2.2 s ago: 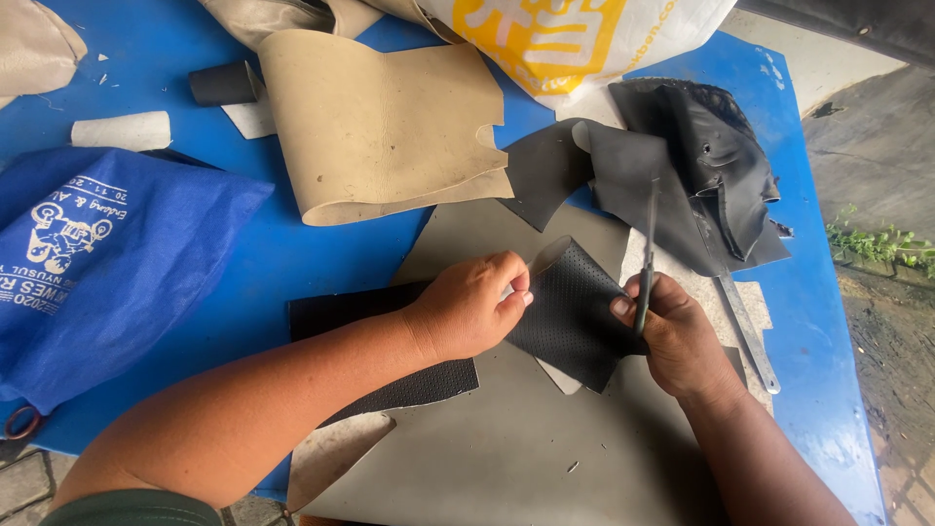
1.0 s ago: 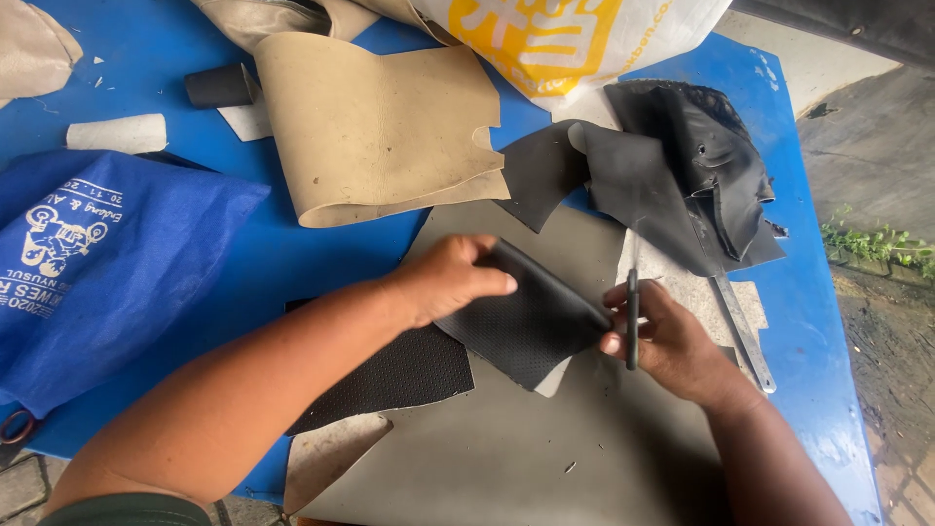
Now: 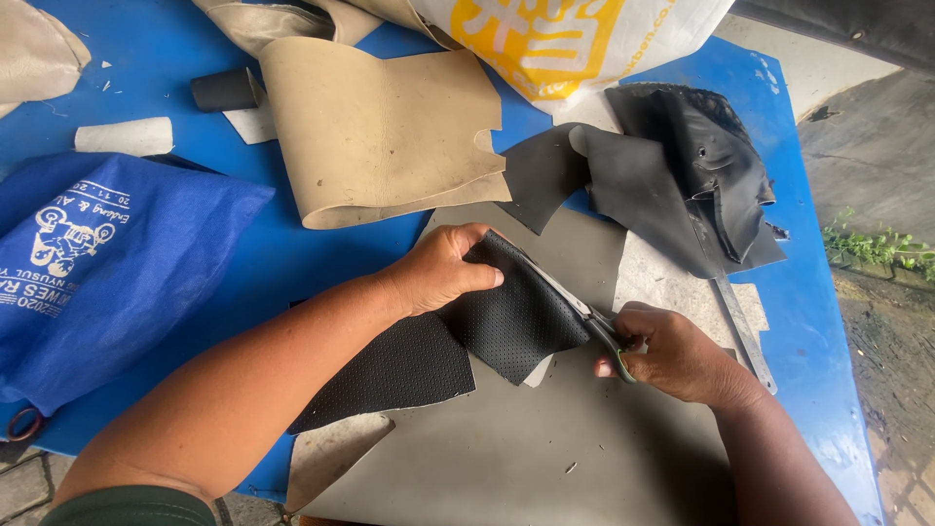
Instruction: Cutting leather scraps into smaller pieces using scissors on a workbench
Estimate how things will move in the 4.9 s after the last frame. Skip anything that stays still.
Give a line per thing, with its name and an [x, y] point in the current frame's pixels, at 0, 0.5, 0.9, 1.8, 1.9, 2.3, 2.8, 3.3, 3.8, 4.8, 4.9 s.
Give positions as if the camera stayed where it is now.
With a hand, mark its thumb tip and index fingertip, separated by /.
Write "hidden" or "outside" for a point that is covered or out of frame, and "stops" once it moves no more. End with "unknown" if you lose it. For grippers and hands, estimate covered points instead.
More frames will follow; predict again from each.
scissors with black and green handles: [586, 311] [581, 312] [582, 311] [614, 277] [612, 281] [603, 296] [627, 274] [593, 309] [585, 307] [564, 312] [566, 312]
black perforated leather piece with white backing: [516, 311] [524, 333] [522, 338] [506, 364] [502, 366] [529, 358] [537, 306] [506, 311] [508, 326] [500, 335] [500, 332]
left hand: [499, 276]/[515, 250] [510, 298]/[528, 273] [514, 299]/[530, 275] [501, 332]/[482, 308] [500, 335]/[489, 314] [541, 308]/[536, 306] [504, 284]/[517, 275] [467, 289]/[498, 272] [473, 304]/[504, 282] [494, 285]/[502, 286] [495, 284]/[500, 287]
right hand: [598, 371]/[624, 356] [596, 367]/[624, 354] [598, 367]/[624, 352] [601, 335]/[608, 323] [595, 340]/[602, 325] [588, 356]/[601, 318] [593, 321]/[601, 306] [595, 364]/[623, 346] [587, 364]/[614, 346] [572, 363]/[603, 354] [573, 364]/[604, 356]

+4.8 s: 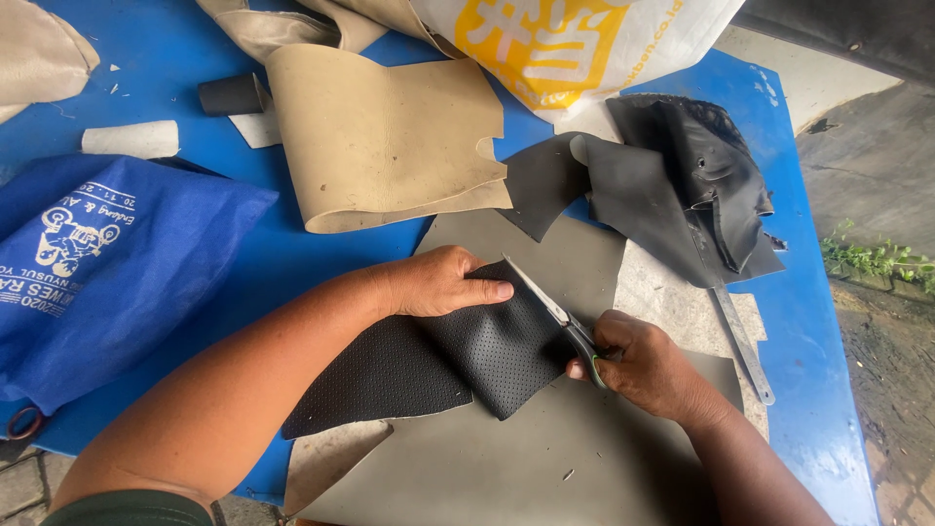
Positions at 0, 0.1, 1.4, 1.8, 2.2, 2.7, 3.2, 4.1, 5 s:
scissors with black and green handles: [564, 319] [566, 318] [559, 316] [556, 321] [553, 322] [570, 317] [574, 319] [596, 325] [584, 315]
black perforated leather piece with white backing: [500, 340] [500, 337] [498, 339] [498, 346] [494, 349] [500, 346] [506, 327] [500, 311] [431, 380]
left hand: [494, 290]/[502, 291] [495, 289]/[501, 293] [493, 290]/[501, 290] [499, 295]/[507, 296] [509, 296]/[520, 296] [499, 296]/[506, 296] [501, 279]/[514, 279] [480, 259]/[495, 258] [468, 301]/[443, 271]
right hand: [571, 369]/[602, 361] [572, 370]/[603, 363] [562, 373]/[598, 363] [558, 379]/[598, 366] [557, 382]/[598, 369] [569, 379]/[602, 367] [574, 379]/[609, 368] [600, 379]/[628, 376] [595, 373]/[614, 352]

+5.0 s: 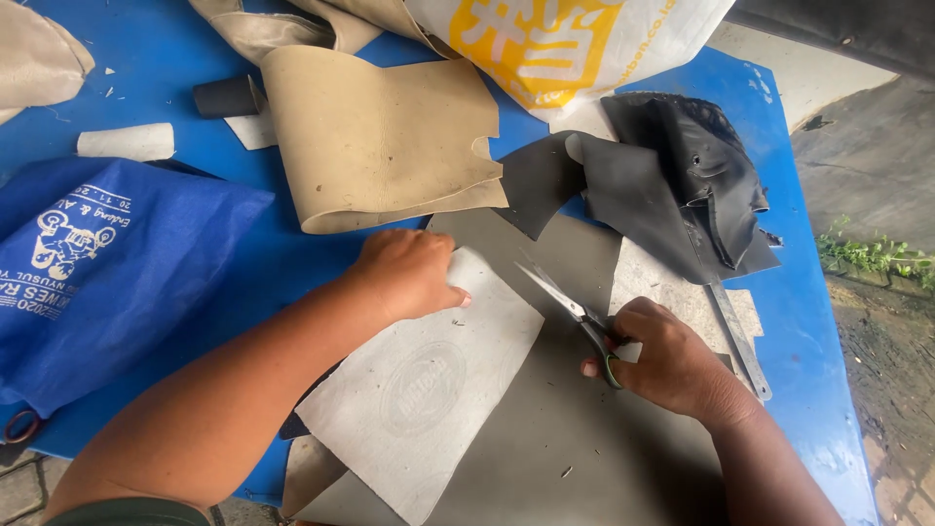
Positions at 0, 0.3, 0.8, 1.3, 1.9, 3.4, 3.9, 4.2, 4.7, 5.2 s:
scissors with black and green handles: [580, 313] [585, 303] [574, 317] [573, 316] [563, 315] [550, 320] [554, 322] [555, 318] [579, 307] [567, 315]
black perforated leather piece with white backing: [428, 380] [436, 361] [448, 367] [447, 368] [447, 374] stops
left hand: [464, 300]/[439, 271] [483, 289]/[488, 265] [508, 270]/[506, 268] [508, 274]/[507, 277] [515, 276]/[517, 277] [522, 296]/[529, 295] [519, 298]/[527, 295] [520, 294]/[529, 293] stops
right hand: [591, 370]/[610, 349] [587, 362]/[610, 343] [583, 374]/[611, 359] [581, 372]/[606, 363] [569, 374]/[599, 359] [554, 377]/[592, 361] [559, 380]/[594, 360] [559, 372]/[596, 359] [575, 368]/[605, 357] [567, 377]/[597, 360]

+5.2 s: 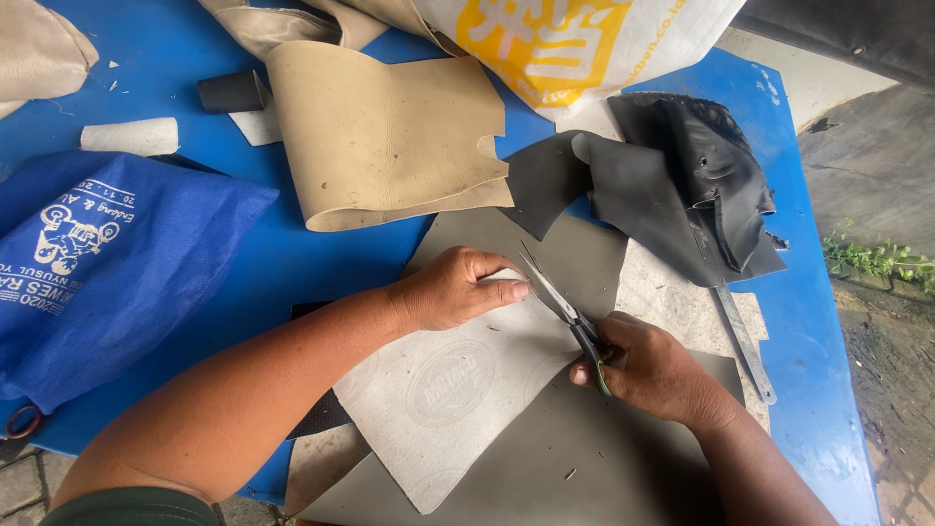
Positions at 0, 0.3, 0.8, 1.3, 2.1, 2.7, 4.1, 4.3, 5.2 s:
scissors with black and green handles: [573, 316] [562, 319] [558, 318] [565, 315] [559, 311] [572, 310] [647, 269] [624, 278] [620, 335]
black perforated leather piece with white backing: [450, 380] [448, 383] [449, 382] [449, 382] [452, 381] [451, 381] [487, 365] [491, 361] [498, 350]
left hand: [526, 289]/[529, 292] [530, 289]/[533, 292] [532, 290]/[533, 294] [516, 282]/[520, 287] [523, 276]/[528, 283] [522, 275]/[529, 283] [490, 303]/[475, 268] [517, 312]/[497, 266] [521, 281]/[534, 269]
right hand: [572, 378]/[602, 361] [564, 378]/[600, 360] [561, 380]/[600, 360] [564, 377]/[600, 359] [562, 365]/[603, 359] [577, 357]/[607, 353] [614, 314]/[619, 313] [603, 332]/[624, 333] [626, 394]/[663, 385]

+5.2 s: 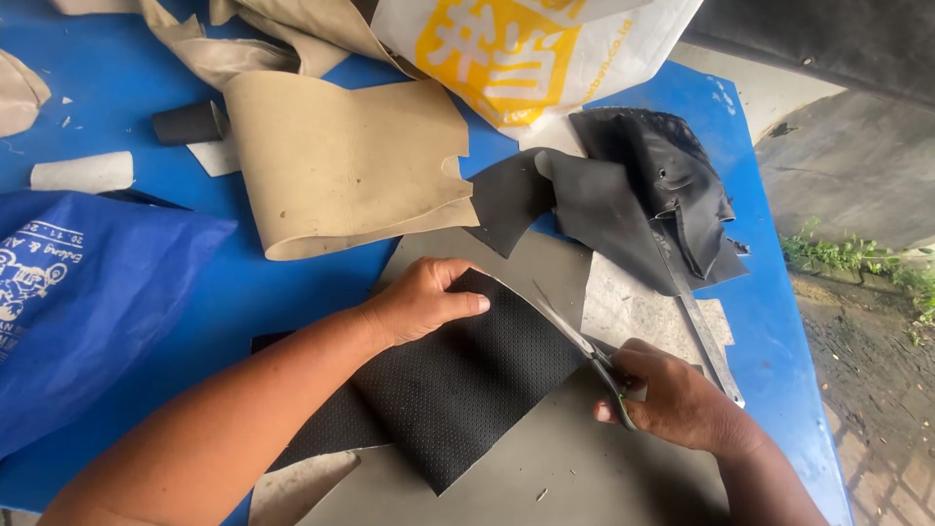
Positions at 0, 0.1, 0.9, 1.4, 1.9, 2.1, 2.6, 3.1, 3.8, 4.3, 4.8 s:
scissors with black and green handles: [589, 351] [587, 354] [574, 350] [557, 352] [545, 351] [542, 352] [543, 349] [567, 351] [586, 340] [592, 323] [588, 322]
black perforated leather piece with white backing: [465, 374] [464, 377] [464, 383] [460, 393] [453, 397] [452, 397] [454, 398] [462, 385] [466, 350] [484, 394] [487, 375]
left hand: [485, 303]/[498, 290] [485, 302]/[493, 293] [496, 308]/[499, 310] [503, 314]/[516, 312] [506, 327]/[520, 317] [507, 332]/[520, 327] [506, 333]/[519, 328] [492, 293]/[506, 301] [450, 247]/[459, 258] [457, 309]/[440, 299] [486, 259]/[474, 252]
right hand: [596, 410]/[632, 398] [598, 411]/[631, 398] [582, 399]/[631, 390] [562, 401]/[617, 389] [551, 407]/[602, 393] [546, 408]/[589, 392] [551, 398]/[604, 390] [579, 400]/[612, 393] [592, 391]/[616, 390] [589, 383]/[615, 362] [582, 382]/[616, 362]

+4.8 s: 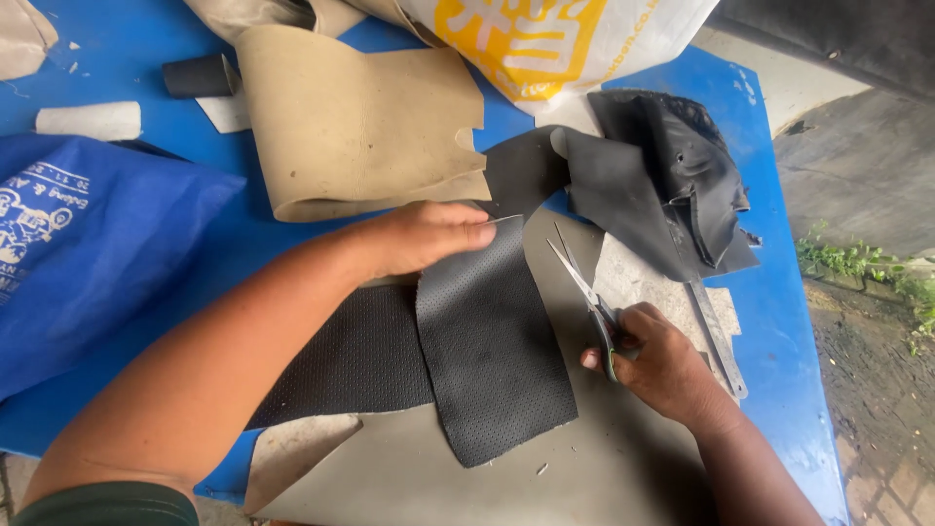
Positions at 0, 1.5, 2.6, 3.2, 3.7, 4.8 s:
scissors with black and green handles: [595, 301] [568, 322] [571, 317] [576, 314] [603, 312] [610, 320]
black perforated leather piece with white backing: [492, 343] [504, 353] [521, 374] [520, 373] [486, 304] [486, 311]
left hand: [499, 225]/[485, 221] [494, 263]/[511, 229] [518, 273]/[537, 262] [519, 278]/[481, 290] [421, 199]/[427, 211] [428, 212]/[439, 216]
right hand: [585, 360]/[620, 342] [566, 379]/[616, 368] [565, 375]/[609, 368] [568, 368]/[597, 364] [611, 372]/[639, 356] [624, 376]/[653, 366]

